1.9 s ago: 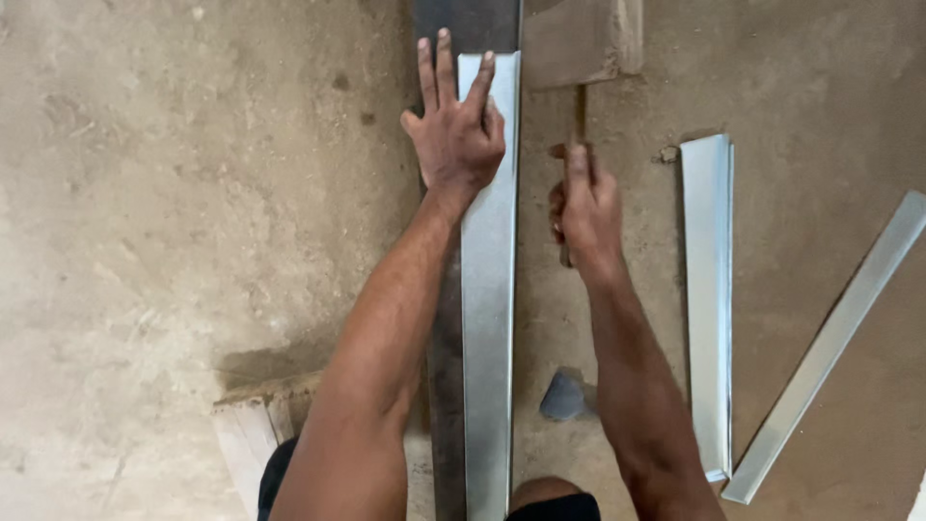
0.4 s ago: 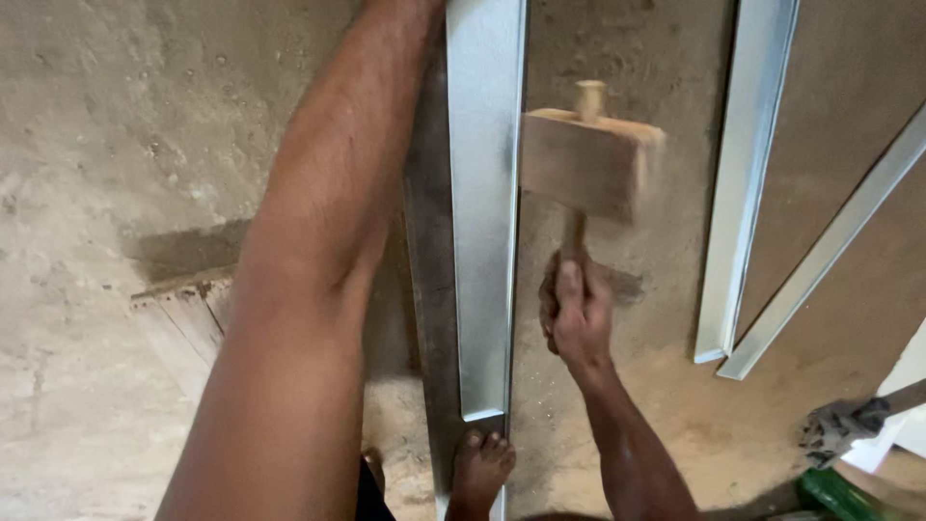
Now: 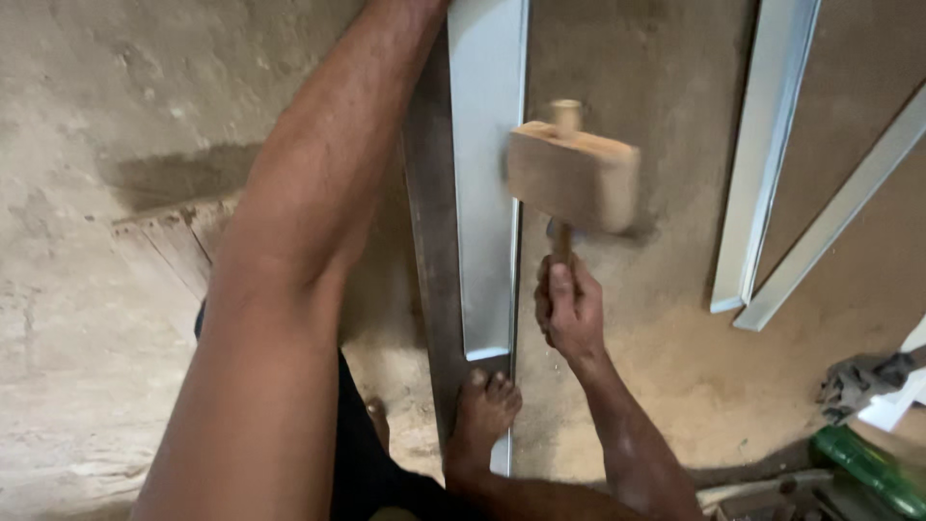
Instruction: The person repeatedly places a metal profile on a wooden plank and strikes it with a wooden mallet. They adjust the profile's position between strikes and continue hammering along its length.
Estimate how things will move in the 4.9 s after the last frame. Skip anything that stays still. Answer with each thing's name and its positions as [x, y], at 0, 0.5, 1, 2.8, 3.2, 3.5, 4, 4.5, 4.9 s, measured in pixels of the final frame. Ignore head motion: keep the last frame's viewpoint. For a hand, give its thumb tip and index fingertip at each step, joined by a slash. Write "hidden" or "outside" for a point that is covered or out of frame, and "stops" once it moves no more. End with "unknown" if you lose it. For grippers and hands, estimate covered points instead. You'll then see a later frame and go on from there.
wooden mallet: [572, 181] [558, 245] [558, 288] [577, 315] stops
long silver metal profile: hidden hidden [500, 177] [463, 210] [461, 162] [472, 147] [525, 146] [516, 158] [539, 157]
right hand: [569, 270]/[550, 278] [557, 323]/[542, 333] [550, 359]/[537, 369] [589, 356]/[578, 359] [575, 291]/[574, 302] [548, 298]/[557, 293] [509, 345]/[518, 333] [502, 367]/[508, 356] [510, 369]/[522, 349]

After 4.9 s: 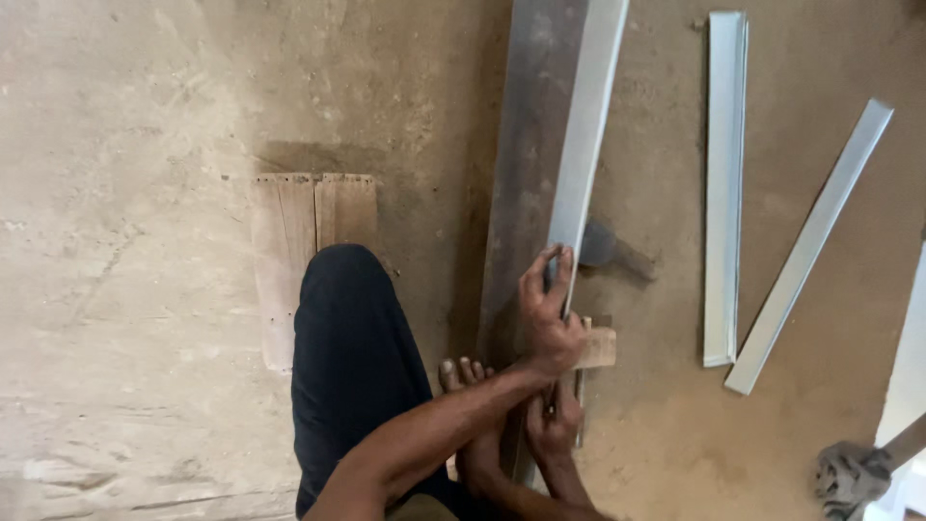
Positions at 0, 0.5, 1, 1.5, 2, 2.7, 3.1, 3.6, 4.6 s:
long silver metal profile: [576, 181] [580, 182] [557, 174] [560, 169] [560, 180] [559, 184] [556, 183] [563, 188] [631, 134]
left hand: [558, 310]/[562, 249] [562, 312]/[566, 251] [580, 262]/[551, 203] [573, 240]/[559, 187] [580, 295]/[553, 237] [552, 297]/[552, 238] [554, 296]/[559, 241] [560, 302]/[564, 248] [573, 135]/[579, 149]
right hand: [536, 390]/[546, 372] [538, 391]/[545, 379] [530, 384]/[539, 370] [528, 382]/[537, 366] [533, 367]/[550, 340] [534, 385]/[543, 367] [537, 391]/[548, 377] [537, 393]/[545, 381] [617, 332]/[622, 301]

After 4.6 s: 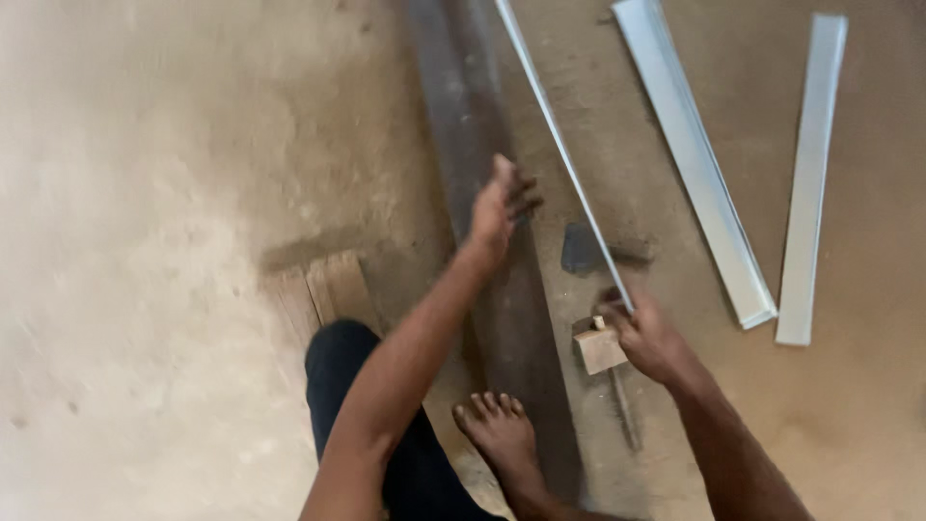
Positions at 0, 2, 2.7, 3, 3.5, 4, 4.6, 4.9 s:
long silver metal profile: [557, 137] [438, 218] [816, 272] [804, 187] stops
long silver metal profile: [694, 166] [694, 166] [694, 166] [694, 166] [680, 167] [642, 176] [474, 163] [473, 161]
thin metal rod: hidden hidden [394, 367] [426, 272] [467, 278] [491, 211] [476, 212] [499, 210]
left hand: [497, 158]/[519, 166] outside [235, 10]/[261, 17] [275, 59]/[292, 59] [379, 86]/[389, 84] [475, 136]/[480, 136] [472, 151]/[460, 138] [500, 139]/[480, 127]
right hand: [609, 320]/[607, 289] [654, 293]/[661, 277] [471, 430]/[458, 402] [466, 441]/[452, 406] [711, 274]/[739, 262] [678, 274]/[681, 269] [551, 339]/[563, 319] [489, 419]/[474, 392]

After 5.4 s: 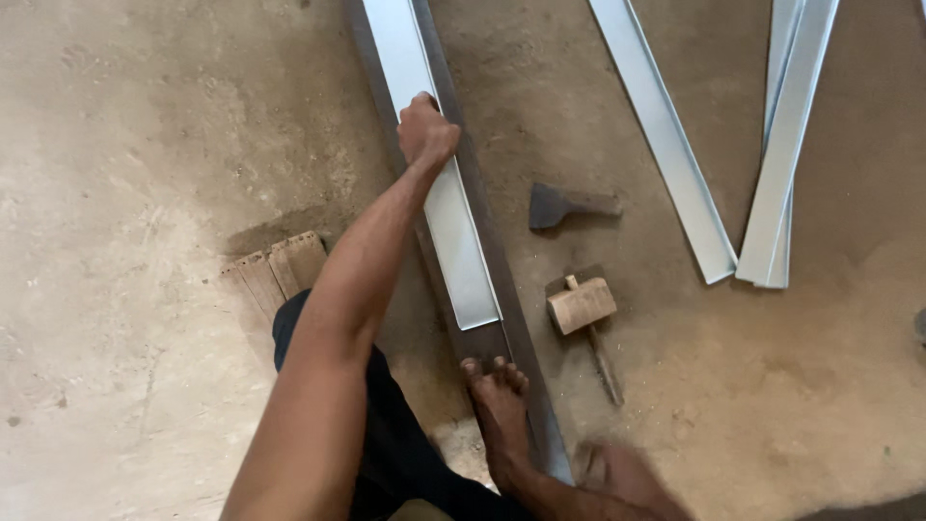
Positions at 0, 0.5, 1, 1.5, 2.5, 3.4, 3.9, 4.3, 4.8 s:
wooden mallet: [580, 307] [586, 298] outside outside outside outside outside outside outside
long silver metal profile: [434, 166] [433, 156] [417, 123] [404, 107] [405, 111] [401, 97] stops
thin metal rod: [467, 203] [462, 181] [463, 163] [460, 159] [461, 161] hidden hidden hidden hidden
left hand: [443, 123]/[437, 108] [431, 59]/[409, 32] [427, 62]/[420, 38] [436, 74]/[422, 43] [435, 77]/[422, 43] [434, 80]/[419, 40] [431, 79]/[420, 43] [428, 71]/[422, 41] [433, 78]/[418, 40]
right hand: [524, 392]/[532, 373] [603, 353]/[617, 350] outside outside outside outside outside outside outside

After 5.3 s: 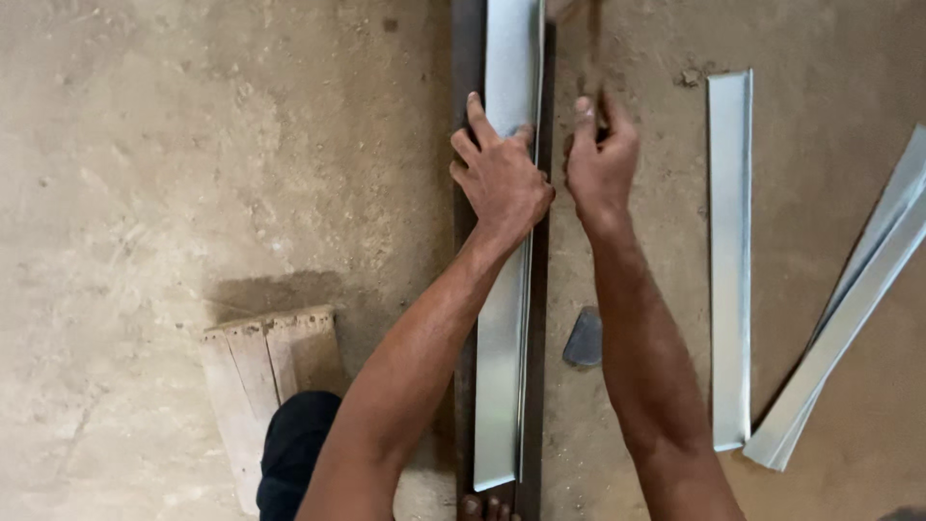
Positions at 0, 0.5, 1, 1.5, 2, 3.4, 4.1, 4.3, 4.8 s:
wooden mallet: [586, 12] [601, 4] [610, 5] [610, 38] outside [599, 63] [598, 115] [584, 117] [583, 154]
long silver metal profile: [506, 253] [506, 254] [508, 255] [509, 245] [510, 155] [516, 222] [516, 233] stops
left hand: [528, 180]/[526, 135] [527, 181]/[530, 133] [530, 182]/[532, 133] [538, 224]/[534, 187] [521, 181]/[467, 139] [537, 270]/[532, 233] [535, 300]/[531, 261] [533, 304]/[531, 261] [536, 332]/[531, 291]
right hand: [590, 99]/[599, 81] [592, 64]/[596, 51] [598, 113]/[606, 92] [587, 192]/[590, 175] [575, 143]/[588, 134] [594, 198]/[590, 208] [594, 244]/[590, 242] [592, 248]/[598, 231] [582, 285]/[583, 271]

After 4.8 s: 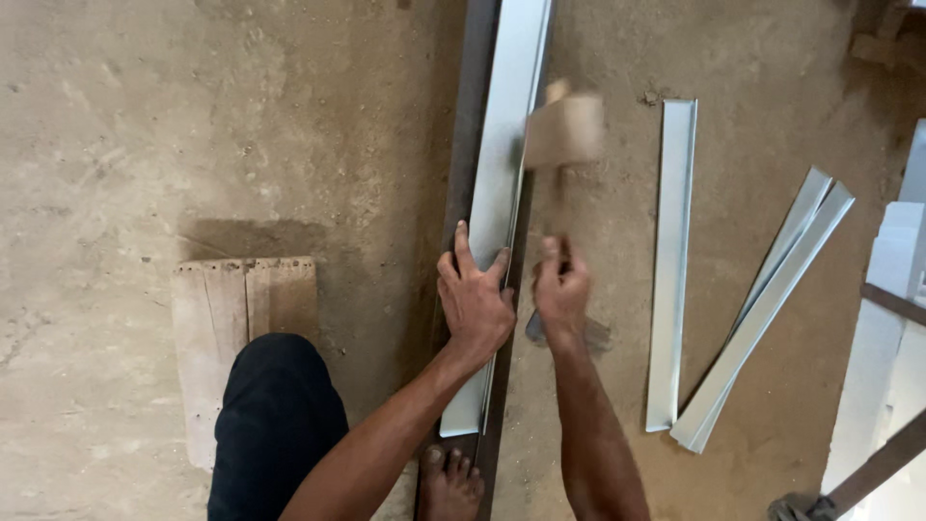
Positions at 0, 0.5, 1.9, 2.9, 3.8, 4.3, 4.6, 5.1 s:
wooden mallet: [563, 133] [565, 198] [568, 285] [536, 259] [578, 393] [571, 336] [519, 374] [510, 362]
long silver metal profile: [495, 205] [493, 212] [492, 215] [492, 220] [487, 238] [487, 245] [485, 249] [476, 268]
left hand: [505, 296]/[504, 258] [503, 320]/[503, 282] [490, 369]/[493, 332] [487, 410]/[489, 370] [488, 440]/[486, 404] [487, 442]/[481, 415] [484, 450]/[479, 417] [478, 453]/[477, 424]
right hand: [552, 252]/[553, 243] [544, 316]/[537, 310] [540, 380]/[539, 365] [529, 373]/[529, 361] [531, 453]/[529, 430] [531, 431]/[529, 422] [515, 475]/[508, 461] [510, 468]/[516, 448]

